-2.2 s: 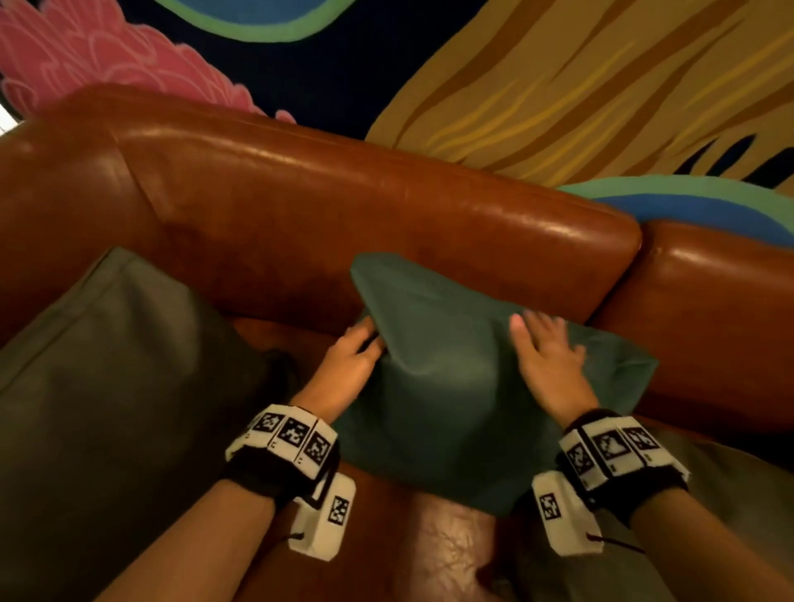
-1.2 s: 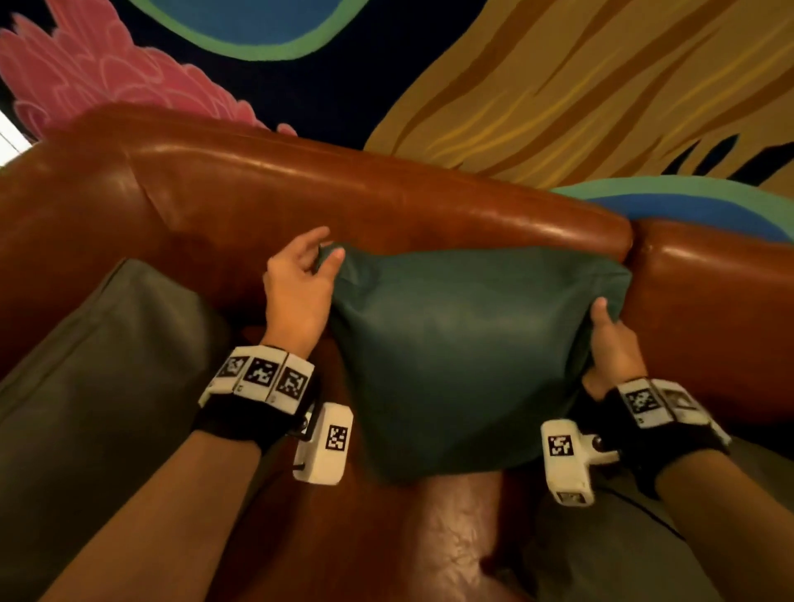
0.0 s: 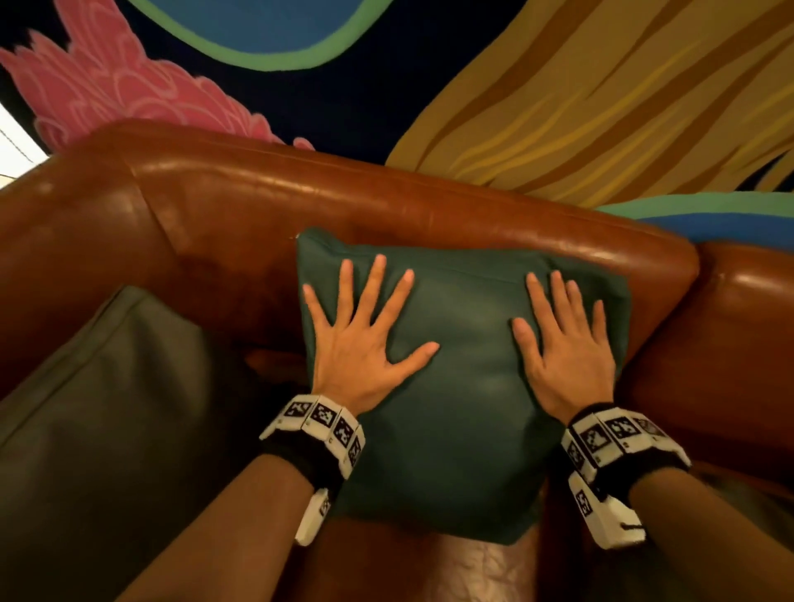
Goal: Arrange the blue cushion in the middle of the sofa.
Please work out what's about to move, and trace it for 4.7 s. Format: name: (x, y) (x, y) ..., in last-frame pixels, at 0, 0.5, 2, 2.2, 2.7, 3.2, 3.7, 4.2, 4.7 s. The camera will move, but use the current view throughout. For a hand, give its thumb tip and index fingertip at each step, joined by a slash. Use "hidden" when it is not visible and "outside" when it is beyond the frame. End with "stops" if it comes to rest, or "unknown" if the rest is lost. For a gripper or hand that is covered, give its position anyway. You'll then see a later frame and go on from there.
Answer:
teal blue cushion: (457, 379) (447, 383) (485, 404) (452, 407) (479, 418) (465, 438) (453, 396) (447, 415) (446, 413)
left hand: (433, 343)/(405, 272) (391, 338)/(351, 282) (319, 296)/(284, 311) (318, 283)/(329, 283) (325, 289)/(302, 312) (444, 460)/(460, 409) (442, 382)/(443, 340) (414, 535)/(433, 468) (392, 518)/(406, 442)
right hand: (519, 320)/(533, 279) (440, 323)/(445, 278) (719, 337)/(722, 351) (690, 348)/(661, 350) (692, 356)/(708, 382) (496, 457)/(496, 397) (475, 386)/(478, 341) (454, 568)/(442, 496) (498, 568)/(469, 468)

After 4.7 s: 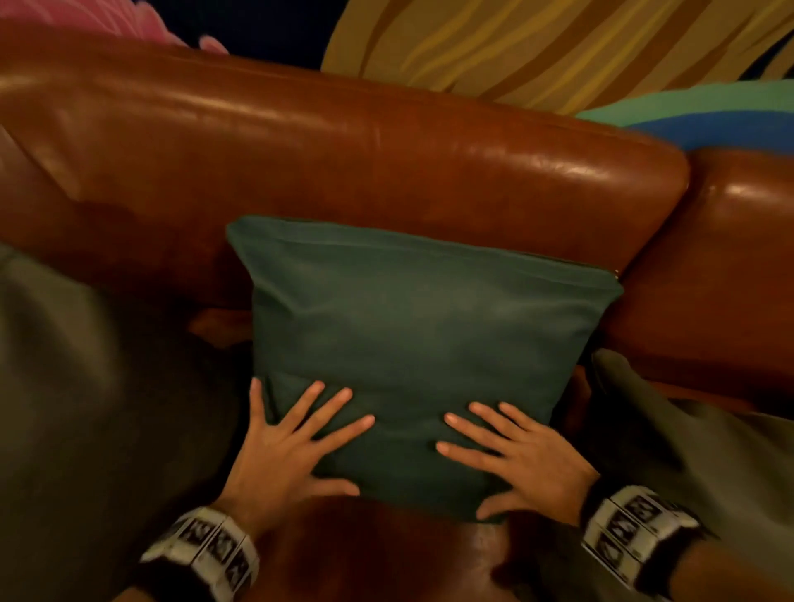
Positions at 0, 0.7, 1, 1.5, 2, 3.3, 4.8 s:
teal blue cushion: (412, 362) (420, 372) (413, 388) (435, 370) (446, 359) (428, 389) (426, 377)
left hand: (358, 476)/(368, 398) (278, 234)/(231, 216) (273, 253)/(235, 270) (247, 265)/(247, 290) (245, 218)/(241, 250) (274, 281)/(281, 289) (313, 238)/(308, 248)
right hand: (471, 513)/(437, 419) (566, 290)/(586, 263) (550, 308)/(576, 344) (628, 319)/(603, 312) (673, 294)/(639, 293) (597, 304)/(590, 333) (592, 271)/(584, 289)

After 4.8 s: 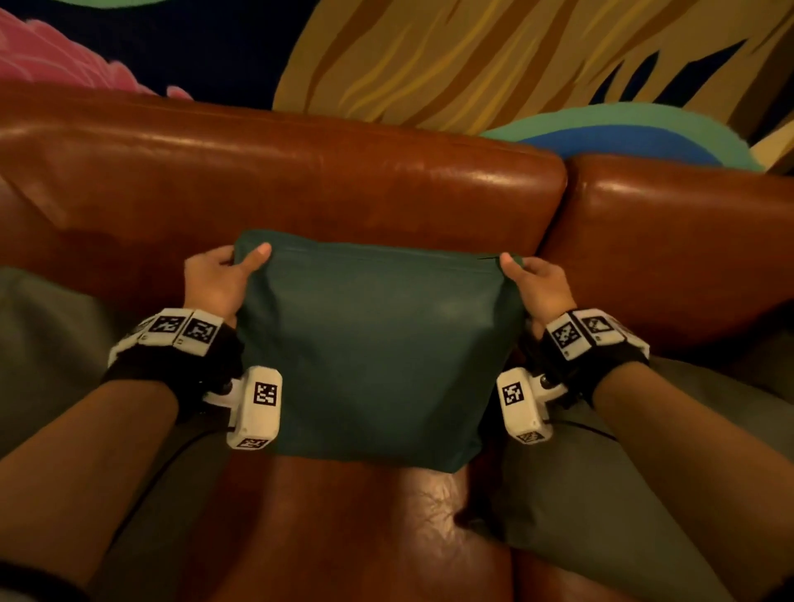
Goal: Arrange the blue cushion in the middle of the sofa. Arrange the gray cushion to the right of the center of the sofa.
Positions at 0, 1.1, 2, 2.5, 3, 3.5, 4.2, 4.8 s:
left hand: (274, 244)/(271, 252) (255, 227)/(253, 236) (336, 322)/(327, 277) (357, 382)/(366, 342) (295, 364)/(242, 336) (282, 391)/(246, 376) (312, 281)/(295, 234) (295, 269)/(250, 212)
right hand: (496, 253)/(495, 268) (504, 240)/(502, 267) (378, 306)/(378, 273) (363, 365)/(364, 325) (463, 371)/(508, 352) (504, 378)/(496, 375) (439, 269)/(447, 238) (521, 284)/(509, 273)

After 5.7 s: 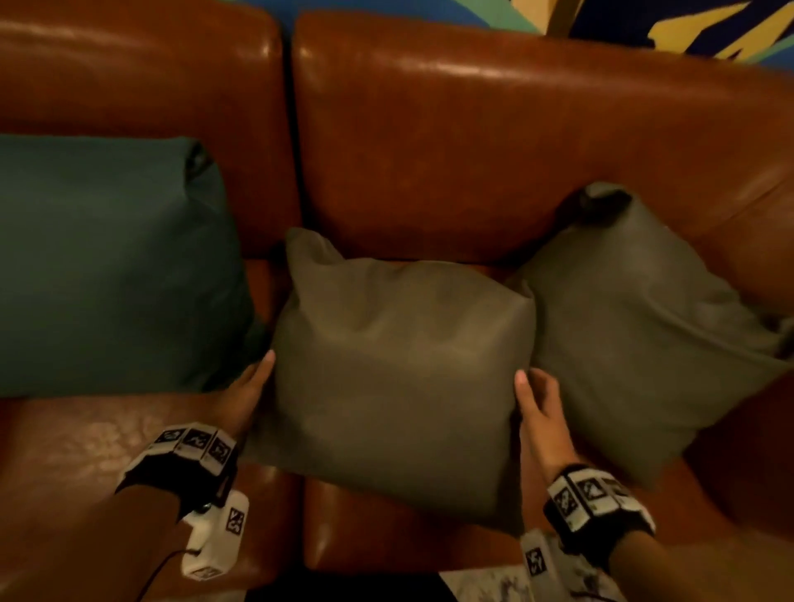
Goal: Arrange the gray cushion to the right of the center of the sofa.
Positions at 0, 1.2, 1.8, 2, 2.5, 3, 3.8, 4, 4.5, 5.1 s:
gray cushion with zipper seam: (399, 379) (387, 278) (394, 266) (391, 278) (362, 269) (362, 269) (362, 269) (362, 269) (397, 267) (430, 253)
dark gray cushion: (645, 333) (645, 333) (645, 333) (645, 333) (625, 323) (659, 322) (749, 385) (733, 365) stops
left hand: (271, 345)/(274, 351) (285, 279)/(265, 257) (236, 174)/(195, 171) (252, 187)/(221, 179) (500, 237)/(512, 230) (598, 336)/(560, 291) (650, 333)/(642, 300) (529, 171)/(539, 155) (260, 172)/(224, 140) (296, 167)/(262, 173)
right hand: (510, 370)/(518, 365) (515, 299)/(522, 265) (555, 214)/(585, 203) (529, 210)/(549, 204) (682, 216)/(697, 213) (697, 268)/(696, 288) (782, 323)/outside (639, 214)/(636, 213) (536, 183)/(532, 190) (579, 202)/(597, 210)

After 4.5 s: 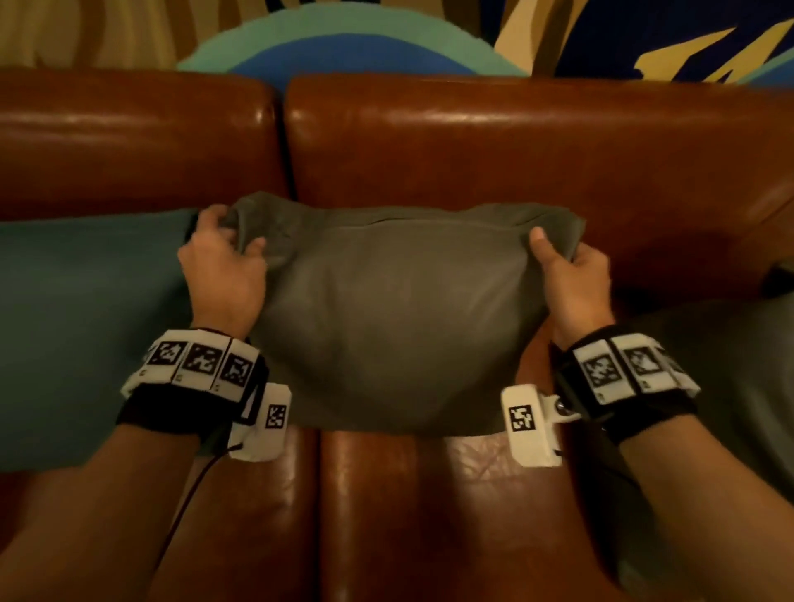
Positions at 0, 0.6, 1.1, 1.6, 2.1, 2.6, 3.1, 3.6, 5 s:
gray cushion with zipper seam: (399, 317) (432, 300) (429, 302) (451, 285) (433, 307) (441, 305) (446, 300) (459, 302) (447, 327)
left hand: (257, 238)/(221, 209) (292, 231)/(259, 237) (309, 208)/(269, 242) (268, 200)/(268, 207) (298, 234)/(303, 241) (265, 211)/(280, 229) (314, 235)/(301, 247) (273, 198)/(315, 212) (331, 199)/(298, 228)
right hand: (534, 228)/(531, 234) (581, 241)/(601, 247) (570, 217)/(577, 256) (649, 209)/(650, 219) (576, 216)/(562, 233) (620, 205)/(592, 218) (610, 225)/(584, 244) (638, 201)/(590, 221) (555, 211)/(574, 230)

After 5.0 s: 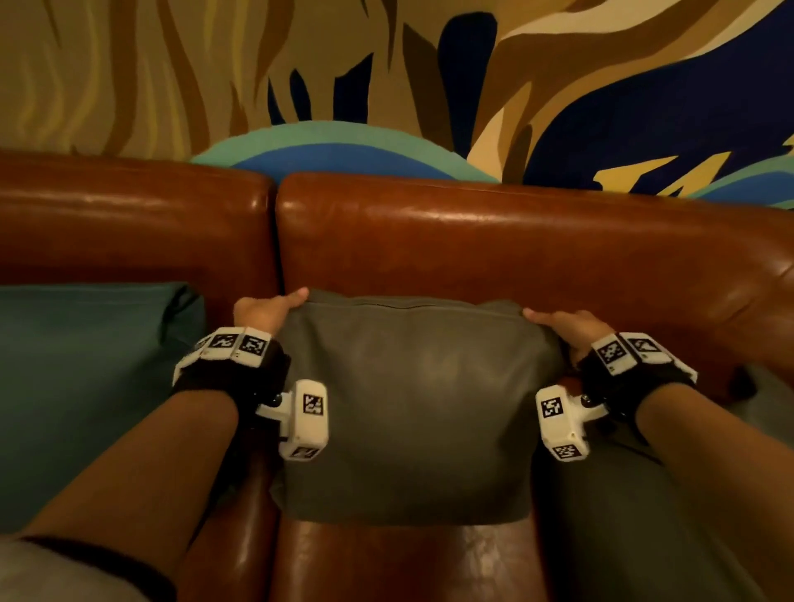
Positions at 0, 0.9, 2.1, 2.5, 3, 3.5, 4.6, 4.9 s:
gray cushion with zipper seam: (416, 407) (411, 392) (415, 398) (411, 400) (405, 386) (410, 366) (412, 411) (406, 401)
left hand: (308, 280)/(278, 303) (288, 297)/(288, 294) (302, 382)/(310, 380) (280, 294)/(289, 325) (246, 310)/(255, 326) (243, 283)/(242, 294) (290, 332)/(258, 304) (378, 400)/(372, 361)
right hand: (518, 303)/(541, 319) (545, 298)/(531, 313) (534, 383)/(518, 390) (518, 312)/(507, 319) (540, 326)/(522, 324) (585, 299)/(564, 311) (541, 348)/(557, 322) (393, 398)/(397, 353)

